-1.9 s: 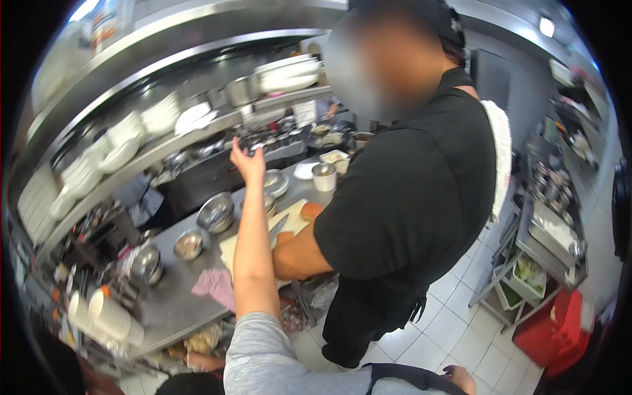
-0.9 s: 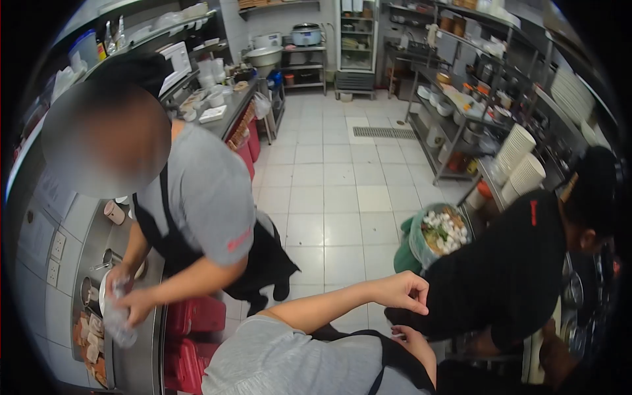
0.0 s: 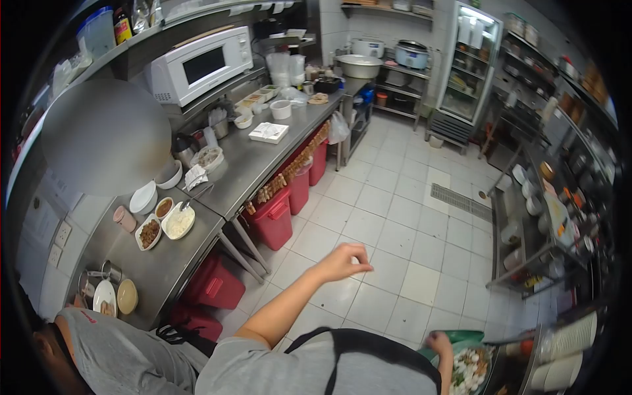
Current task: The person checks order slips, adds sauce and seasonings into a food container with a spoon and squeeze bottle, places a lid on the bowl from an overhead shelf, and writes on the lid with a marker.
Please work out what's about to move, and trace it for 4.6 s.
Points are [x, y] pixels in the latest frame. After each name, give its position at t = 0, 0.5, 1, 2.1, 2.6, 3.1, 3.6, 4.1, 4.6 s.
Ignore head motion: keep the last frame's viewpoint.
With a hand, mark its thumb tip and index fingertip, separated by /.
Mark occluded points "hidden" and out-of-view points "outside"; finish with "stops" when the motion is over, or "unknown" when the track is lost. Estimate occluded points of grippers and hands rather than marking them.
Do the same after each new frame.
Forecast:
left hand: [369, 270]/[362, 267] [317, 170]/[316, 178] [341, 119]/[338, 121] [320, 98]/[318, 97] [321, 96]/[318, 95] [323, 92]/[320, 89] [344, 78]/[347, 81] [343, 82]/[343, 85] [350, 69]/[348, 69]
right hand: [425, 340]/[430, 336] [398, 237]/[400, 236] [395, 169]/[400, 171] [339, 77]/[339, 78] [342, 73]/[341, 73] [339, 81]/[339, 83] [359, 76]/[360, 76] [369, 84]/[370, 85] [365, 87]/[366, 89]

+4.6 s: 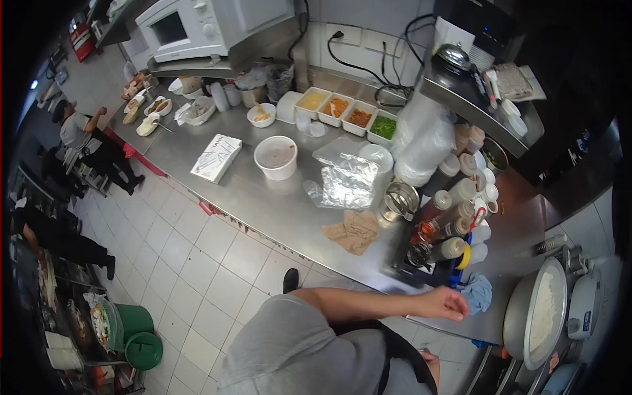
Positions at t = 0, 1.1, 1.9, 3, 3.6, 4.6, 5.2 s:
white paper bowl with clear lid: [275, 157] [276, 161] [265, 177] [280, 170] [244, 150] [253, 159] [253, 159]
black marker: [478, 85] [478, 85] [478, 85] [478, 81] [340, 173] [275, 164] [275, 166]
black marker cap: hidden hidden hidden hidden [304, 164] [238, 174] [239, 175]
left hand: [457, 316]/[464, 309] [268, 147]/[278, 155] [248, 164]/[246, 166] [278, 172]/[269, 154] [316, 187]/[322, 165] [250, 178]/[242, 178] [251, 180]/[244, 179]
right hand: [414, 355]/[412, 356] [270, 181]/[283, 162] [481, 223]/[480, 212] [485, 96]/[496, 99] [335, 155]/[344, 136] [253, 160]/[259, 166] [256, 162]/[264, 168]

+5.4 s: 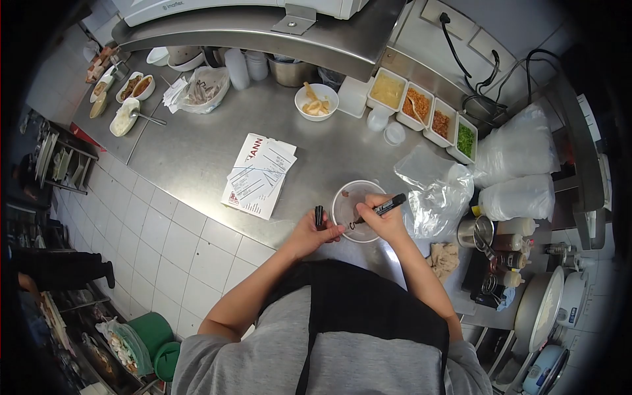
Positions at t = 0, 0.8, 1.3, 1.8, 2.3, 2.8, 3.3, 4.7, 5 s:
white paper bowl with clear lid: [359, 210] [358, 212] [358, 212] [377, 218] [379, 199] [344, 181] [246, 168] hidden hidden
black marker: [381, 209] [377, 212] [373, 238] [417, 239] [542, 287] [523, 252] hidden hidden hidden
black marker cap: [319, 217] [322, 218] [340, 240] [402, 232] [542, 280] hidden hidden hidden hidden
left hand: [342, 229]/[327, 222] [338, 243]/[324, 218] [348, 247]/[349, 238] [363, 246]/[375, 197] [363, 227]/[363, 184] [325, 170]/[324, 166] [220, 171]/[216, 174] [499, 350]/[505, 351] [513, 359]/[518, 360]
right hand: [357, 207]/[371, 217] [379, 203]/[359, 203] [359, 234]/[343, 233] [419, 240]/[428, 239] [551, 295]/[548, 290] [533, 254]/[531, 255] [522, 253]/[528, 252] [470, 372]/[469, 370] [482, 383]/[482, 380]

